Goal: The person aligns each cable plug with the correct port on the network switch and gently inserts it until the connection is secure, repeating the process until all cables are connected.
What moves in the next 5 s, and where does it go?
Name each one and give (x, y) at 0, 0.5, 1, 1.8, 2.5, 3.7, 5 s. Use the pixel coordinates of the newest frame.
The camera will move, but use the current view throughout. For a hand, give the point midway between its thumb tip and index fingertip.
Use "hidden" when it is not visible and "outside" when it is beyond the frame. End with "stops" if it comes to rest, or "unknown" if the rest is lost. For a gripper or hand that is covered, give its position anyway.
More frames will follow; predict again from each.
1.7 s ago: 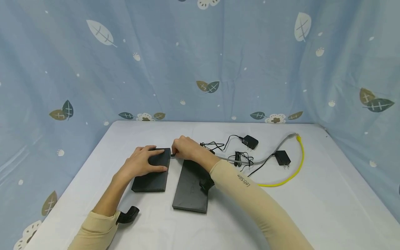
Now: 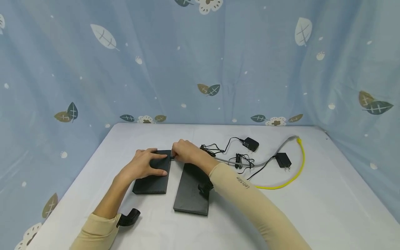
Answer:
black power adapter with bundled cord: (210, 149) (209, 149) (209, 149) (228, 144) (205, 155) (206, 151) (206, 151)
right hand: (172, 157) (172, 158) (171, 157) (184, 153) (199, 150) (215, 149) (217, 149)

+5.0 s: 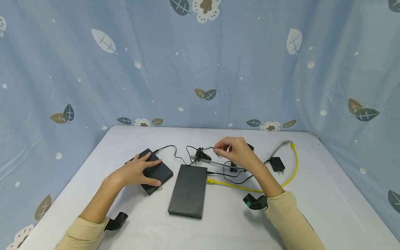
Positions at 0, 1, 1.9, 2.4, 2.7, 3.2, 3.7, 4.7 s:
left hand: (158, 173) (157, 172) (154, 170) (156, 169) (159, 166) (160, 168) (152, 162) (152, 160)
right hand: (213, 151) (213, 154) (214, 154) (214, 153) (215, 153) (218, 153) (218, 152) (207, 158)

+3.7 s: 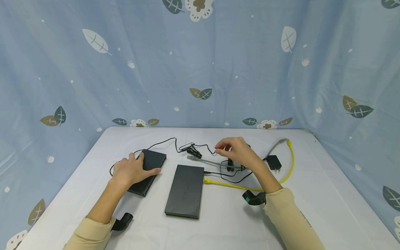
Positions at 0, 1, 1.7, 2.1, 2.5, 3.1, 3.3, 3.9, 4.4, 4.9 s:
grey ethernet cable: (238, 167) (238, 167) (248, 168) stops
right hand: (214, 152) (203, 158) (199, 162) stops

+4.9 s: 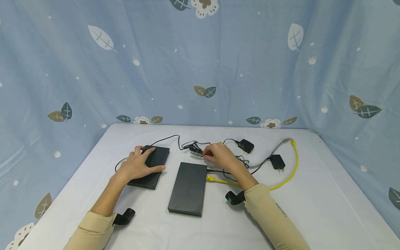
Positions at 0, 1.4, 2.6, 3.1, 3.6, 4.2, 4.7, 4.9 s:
grey ethernet cable: (251, 166) (250, 165) (250, 167) (248, 165) (246, 165) (241, 162) (238, 160) (238, 159)
right hand: (202, 158) (199, 156) (196, 154) (194, 155) (191, 155) (184, 153) stops

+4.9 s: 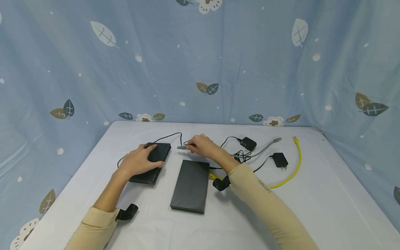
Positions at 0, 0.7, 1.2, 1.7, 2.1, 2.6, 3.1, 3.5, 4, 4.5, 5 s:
right hand: (184, 149) (187, 150) (184, 152) (183, 152) (180, 153) stops

